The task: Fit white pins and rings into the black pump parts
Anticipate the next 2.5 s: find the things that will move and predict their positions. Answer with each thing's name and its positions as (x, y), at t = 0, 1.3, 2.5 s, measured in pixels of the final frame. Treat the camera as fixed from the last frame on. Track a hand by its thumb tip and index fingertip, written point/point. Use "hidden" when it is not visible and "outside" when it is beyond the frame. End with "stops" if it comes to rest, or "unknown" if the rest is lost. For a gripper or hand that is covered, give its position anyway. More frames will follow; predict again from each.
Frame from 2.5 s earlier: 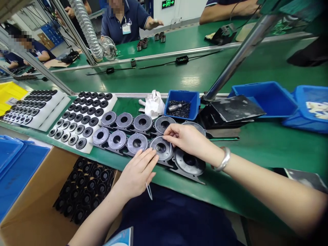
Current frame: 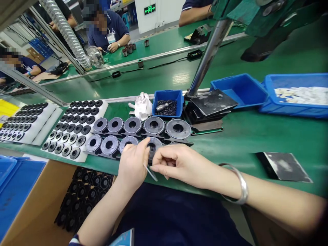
thin translucent sealing ring: (152, 174) (178, 155) (181, 157)
left hand: (146, 149)/(149, 139) (169, 175)/(178, 167) (172, 172)/(179, 168)
right hand: (152, 168)/(158, 171) (182, 143)/(186, 147) (193, 149)/(195, 154)

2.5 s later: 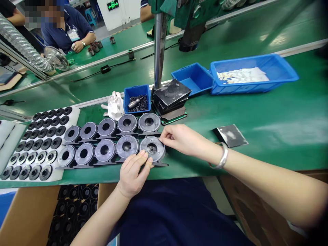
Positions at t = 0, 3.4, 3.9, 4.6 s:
black impeller rotor: (46, 173) (34, 174) (58, 151) (101, 127)
left hand: (148, 164)/(152, 160) (41, 176)/(36, 178) (36, 155)/(58, 143) (112, 134)/(95, 130)

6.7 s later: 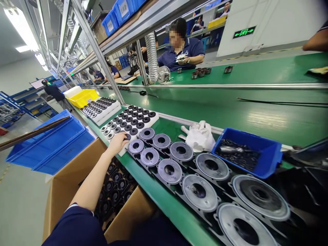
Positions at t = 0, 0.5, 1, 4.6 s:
black impeller rotor: (127, 137) (132, 134) (199, 163) (247, 229)
black impeller rotor: (113, 140) (113, 140) (113, 140) (185, 155)
left hand: (128, 141)/(126, 139) (124, 130)/(136, 131) (189, 158)/(188, 156) (193, 169)/(185, 157)

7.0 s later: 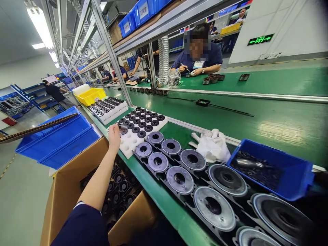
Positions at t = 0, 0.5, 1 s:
black impeller rotor: (122, 129) (163, 147) (244, 204)
left hand: (117, 126)/(121, 126) (151, 139)/(167, 144) (215, 213)/(217, 189)

